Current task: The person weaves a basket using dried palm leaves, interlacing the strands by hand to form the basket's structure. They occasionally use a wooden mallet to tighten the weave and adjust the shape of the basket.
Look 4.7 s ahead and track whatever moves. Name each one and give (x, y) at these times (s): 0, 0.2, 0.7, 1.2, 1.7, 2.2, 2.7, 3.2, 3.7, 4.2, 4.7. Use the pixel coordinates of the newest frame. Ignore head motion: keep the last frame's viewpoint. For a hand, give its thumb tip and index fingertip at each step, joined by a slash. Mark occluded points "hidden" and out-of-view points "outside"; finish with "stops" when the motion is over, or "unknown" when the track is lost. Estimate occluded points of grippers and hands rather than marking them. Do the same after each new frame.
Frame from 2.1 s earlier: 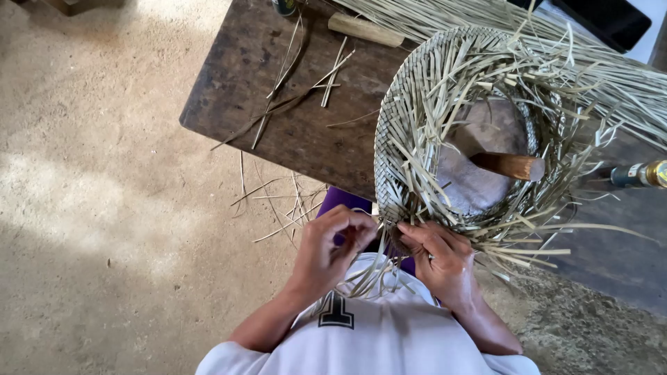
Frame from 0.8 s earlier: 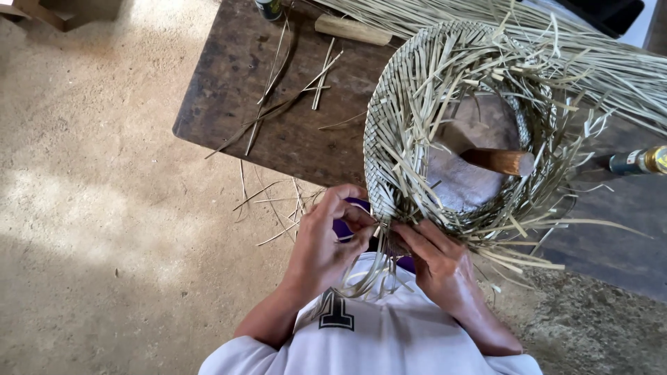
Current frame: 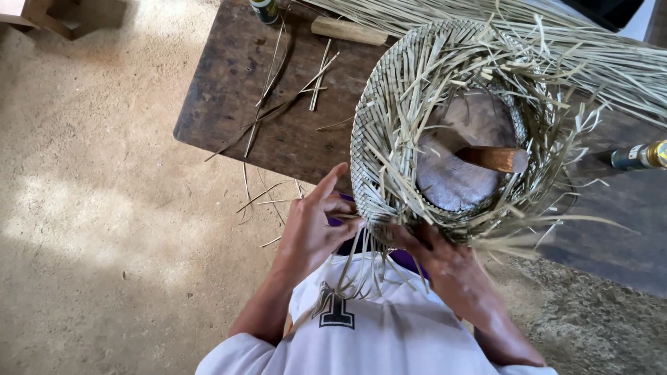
woven palm-leaf basket on wooden mold: (455, 132) (454, 137) (452, 135) (447, 146) (521, 136) (530, 149) (526, 156) (550, 163) (548, 159) (563, 164) (550, 158)
small purple-handled knife: hidden hidden hidden outside (603, 146) (638, 152) (655, 164) (666, 190) (658, 183) (663, 260) (615, 166)
left hand: (365, 226)/(341, 162) (345, 221)/(344, 178) (371, 222)/(320, 179) (334, 176)/(367, 160) (441, 131)/(462, 115) (407, 154)/(419, 138) (413, 161)/(421, 140) (487, 171)/(497, 141) (448, 211)/(458, 182) (436, 194)/(461, 178) (502, 179)/(528, 149)
right hand: (449, 250)/(396, 227) (485, 272)/(442, 249) (488, 282)/(466, 263) (635, 286)/outside (584, 147)/(576, 144) (589, 161)/(585, 161) (597, 156)/(593, 156) (608, 173)/(610, 167) (607, 164)/(607, 165) (620, 228)/(654, 212) (586, 174)/(603, 188)

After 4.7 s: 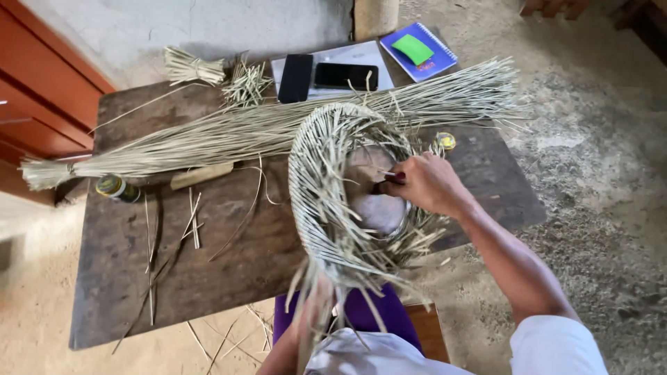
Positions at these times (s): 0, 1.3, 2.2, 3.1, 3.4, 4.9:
woven palm-leaf basket on wooden mold: (360, 193) (334, 184) (348, 186) (350, 186) (351, 188) (356, 188)
left hand: (345, 222)/(343, 195) (295, 251)/(296, 257) (302, 253)/(303, 244) (301, 258)/(307, 256) (302, 260)/(309, 258) (252, 324)/(256, 330)
right hand: (384, 191)/(403, 193) (361, 269)/(337, 255) (345, 267)/(328, 269) (348, 264)/(333, 273) (352, 264)/(331, 270) (353, 270)/(326, 262)

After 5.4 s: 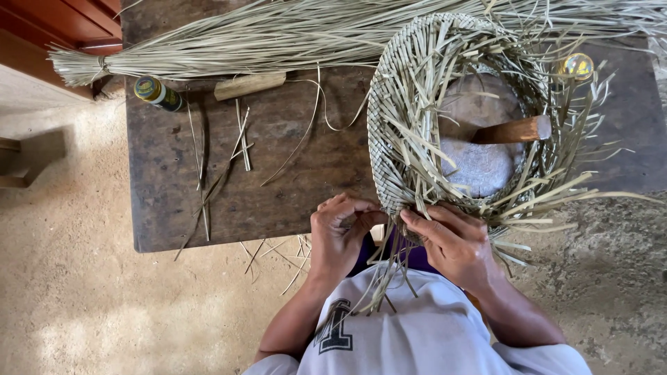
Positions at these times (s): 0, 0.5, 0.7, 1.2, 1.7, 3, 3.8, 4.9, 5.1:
left hand: (386, 210)/(384, 210) (372, 194)/(372, 213) (388, 218)/(378, 210) (393, 220)/(354, 182) (381, 208)/(332, 183) (384, 210)/(359, 190) (384, 218)/(373, 192) (395, 216)/(386, 203) (386, 220)/(381, 205)
right hand: (415, 219)/(401, 217) (414, 221)/(401, 221) (410, 227)/(410, 217) (422, 228)/(397, 223) (447, 243)/(400, 212) (472, 200)/(474, 198) (438, 240)/(415, 219) (434, 223)/(409, 218) (431, 228)/(408, 224)

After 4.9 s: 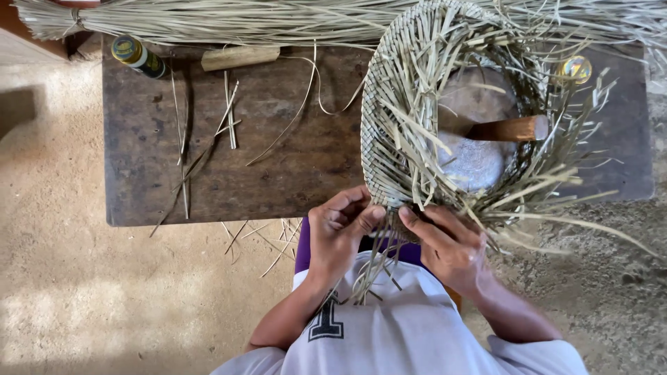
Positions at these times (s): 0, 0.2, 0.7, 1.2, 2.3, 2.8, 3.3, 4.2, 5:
woven palm-leaf basket on wooden mold: (456, 115) (456, 119) (458, 123) (460, 128) (462, 121) (462, 121) (464, 121) (465, 124) (460, 121)
left hand: (387, 209)/(379, 194) (377, 212)/(373, 196) (375, 215)/(375, 203) (383, 218)/(384, 210) (339, 286)/(341, 293) (372, 218)/(372, 222) (374, 214)/(374, 214) (385, 220)/(375, 221) (385, 211)/(323, 175)
right hand: (424, 218)/(400, 212) (421, 223)/(399, 218) (423, 230)/(401, 229) (425, 223)/(399, 221) (415, 221)/(403, 218) (409, 228)/(396, 221) (410, 227)/(398, 221) (419, 233)/(399, 221) (417, 243)/(396, 219)

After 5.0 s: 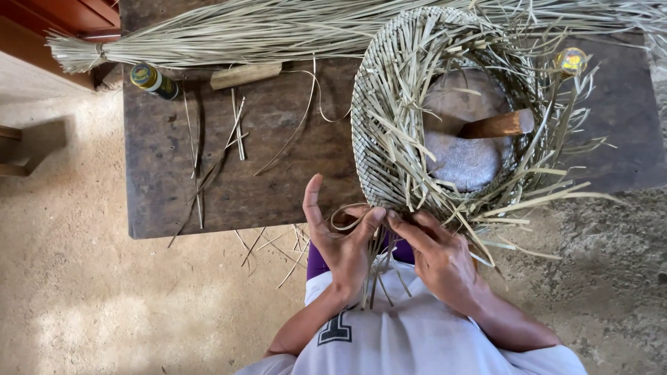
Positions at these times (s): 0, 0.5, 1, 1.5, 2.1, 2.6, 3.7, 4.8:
woven palm-leaf basket on wooden mold: (448, 118) (449, 118) (445, 120) (435, 125) (436, 123) (438, 124) (431, 122) (438, 121)
small purple-handled knife: hidden hidden hidden (525, 262) (406, 228) (412, 221) hidden hidden
left hand: (380, 207)/(320, 177) (385, 213)/(326, 177) (370, 205)/(324, 177) (364, 210)/(331, 187) (361, 205)/(359, 207) (364, 204)/(359, 202) (352, 207)/(356, 196) (366, 211)/(364, 202)
right hand: (418, 240)/(395, 216) (407, 237)/(406, 218) (473, 251)/(473, 238) (508, 263)/(523, 251) (407, 223)/(399, 222) (415, 219)/(407, 219) (419, 228)/(391, 214) (426, 230)/(401, 217)

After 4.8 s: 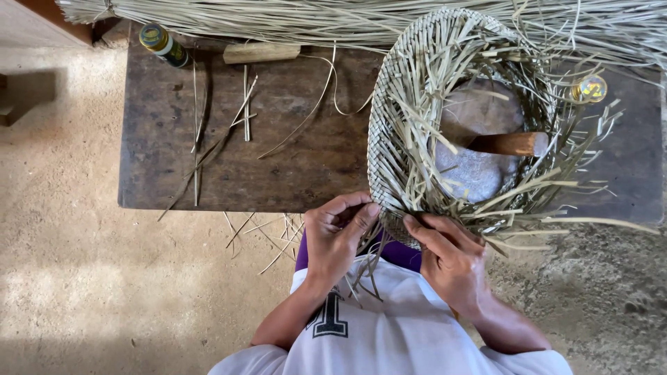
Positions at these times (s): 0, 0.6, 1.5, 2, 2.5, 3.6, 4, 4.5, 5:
woven palm-leaf basket on wooden mold: (463, 127) (464, 126) (462, 127) (462, 139) (460, 156) (463, 153) (460, 146) (459, 143) (455, 143)
left hand: (377, 209)/(375, 200) (383, 208)/(379, 205) (378, 210)/(375, 198) (372, 217)/(372, 203) (376, 234)/(373, 223) (383, 241)/(382, 228) stops
right hand: (431, 235)/(410, 219) (420, 222)/(402, 219) (419, 223)/(396, 218) (417, 239)/(399, 238) (421, 259)/(397, 246) (432, 261)/(413, 245) (430, 245)/(412, 240) (426, 244)/(401, 242) (414, 239)/(394, 237)

